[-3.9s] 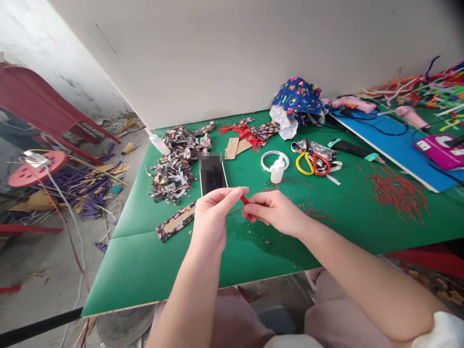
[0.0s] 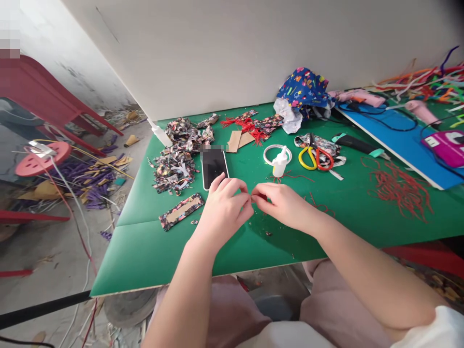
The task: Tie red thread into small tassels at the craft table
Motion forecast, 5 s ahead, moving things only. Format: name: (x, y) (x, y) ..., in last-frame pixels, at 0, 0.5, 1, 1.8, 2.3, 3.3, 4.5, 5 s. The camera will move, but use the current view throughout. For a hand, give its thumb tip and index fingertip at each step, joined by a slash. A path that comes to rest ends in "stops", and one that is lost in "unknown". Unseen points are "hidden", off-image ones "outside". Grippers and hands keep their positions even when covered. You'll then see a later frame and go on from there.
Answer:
small red thread tassel: (252, 197) (251, 196) (243, 187) (212, 178) (230, 186) (262, 193) (238, 192) (228, 209)
left hand: (249, 200)/(250, 206) (247, 186)/(254, 194) (241, 177)/(247, 184) (208, 172)/(214, 176) (226, 180)/(231, 185) (261, 188)/(263, 197) (235, 182)/(238, 190) (218, 217)/(221, 221)
right hand: (254, 198)/(255, 204) (255, 191)/(251, 198) (264, 180)/(253, 175) (293, 172)/(290, 175) (280, 180)/(278, 183) (275, 178)/(274, 177) (248, 203)/(244, 200) (250, 201)/(249, 204)

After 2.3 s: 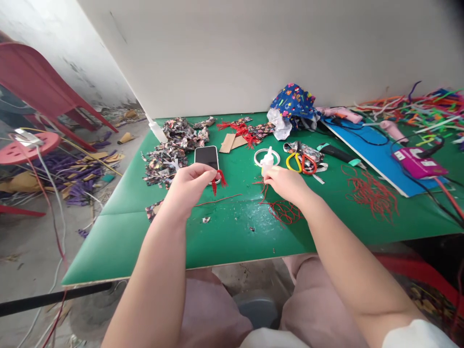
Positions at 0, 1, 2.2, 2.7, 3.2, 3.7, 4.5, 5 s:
small red thread tassel: (218, 179) (247, 187) (225, 185) (215, 204) (210, 205) (148, 190) (168, 191) (187, 178)
left hand: (214, 173)/(220, 178) (246, 181)/(247, 190) (222, 174)/(224, 182) (205, 209)/(208, 215) (200, 209)/(204, 215) (137, 190)/(145, 191) (159, 190)/(166, 192) (180, 176)/(188, 179)
right hand: (267, 181)/(266, 184) (260, 174)/(259, 174) (234, 197)/(231, 195) (238, 197)/(237, 201) (239, 194)/(240, 198) (241, 192)/(242, 196) (245, 195)/(245, 199) (238, 196)/(236, 194)

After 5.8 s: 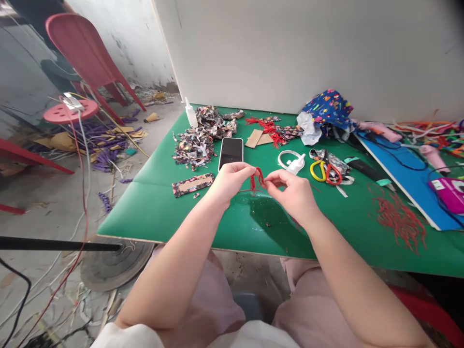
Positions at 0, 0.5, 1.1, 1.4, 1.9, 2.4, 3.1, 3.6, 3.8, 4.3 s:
small red thread tassel: (257, 178) (264, 184) (262, 182) (259, 177) (255, 177) (250, 175) (265, 185) (284, 201) stops
left hand: (256, 169)/(261, 175) (267, 172)/(270, 179) (265, 171)/(268, 175) (261, 166)/(264, 171) (258, 164)/(260, 167) (253, 161)/(256, 163) (262, 189)/(259, 193) (273, 204)/(279, 207) stops
right hand: (268, 184)/(264, 183) (280, 180)/(278, 175) (274, 183)/(271, 180) (272, 183)/(268, 177) (262, 182)/(258, 182) (261, 183)/(259, 188) (274, 186)/(270, 189) (289, 197)/(282, 199) stops

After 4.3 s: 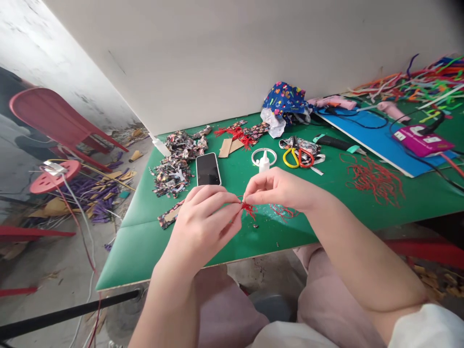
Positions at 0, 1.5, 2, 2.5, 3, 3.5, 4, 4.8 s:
small red thread tassel: (247, 208) (242, 204) (237, 198) (243, 198) (251, 210) (254, 206) (255, 199) (258, 198)
left hand: (237, 213)/(243, 214) (229, 208)/(237, 210) (226, 202)/(232, 205) (238, 193)/(241, 200) (249, 202)/(250, 211) (254, 193)/(258, 198) (256, 191)/(259, 194) (255, 190)/(258, 194)
right hand: (247, 203)/(245, 203) (249, 200)/(247, 201) (246, 193)/(247, 195) (254, 188)/(250, 194) (249, 191)/(247, 196) (252, 181)/(249, 187) (257, 168)/(257, 172) (254, 171)/(255, 175)

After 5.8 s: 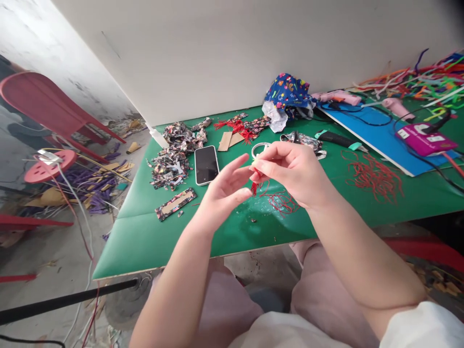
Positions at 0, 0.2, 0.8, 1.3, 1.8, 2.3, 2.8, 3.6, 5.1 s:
small red thread tassel: (255, 185) (257, 190) (258, 182) (261, 181) (253, 186) (256, 193) (258, 182) (255, 179) (243, 175)
left hand: (252, 189)/(249, 156) (259, 187)/(262, 170) (258, 186)/(262, 180) (264, 191)/(266, 186) (242, 174)/(253, 160) (261, 185)/(267, 182) (267, 188)/(269, 183) (255, 180)/(260, 170) (243, 181)/(247, 184)
right hand: (257, 165)/(258, 168) (256, 165)/(256, 168) (263, 154)/(265, 158) (269, 149)/(268, 154) (252, 164)/(256, 165) (251, 162)/(255, 164) (259, 151)/(261, 154) (253, 162)/(255, 164) (254, 160)/(256, 156)

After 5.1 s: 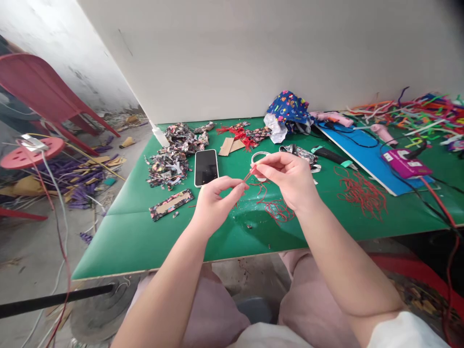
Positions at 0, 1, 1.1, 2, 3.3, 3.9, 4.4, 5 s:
small red thread tassel: (246, 181) (246, 180) (246, 181) (244, 191) (245, 196) (243, 178) (245, 191) (251, 186)
left hand: (245, 186)/(248, 190) (242, 184)/(244, 186) (242, 185)/(244, 187) (246, 191)/(249, 192) (250, 190)/(253, 195) (245, 188)/(250, 190) (248, 186)/(251, 186) (252, 185)/(257, 195)
right hand: (259, 167)/(260, 164) (263, 167)/(266, 169) (264, 170)/(264, 171) (270, 180)/(261, 181) (268, 159)/(265, 153) (240, 182)/(237, 177) (245, 176)/(245, 180) (250, 170)/(251, 174)

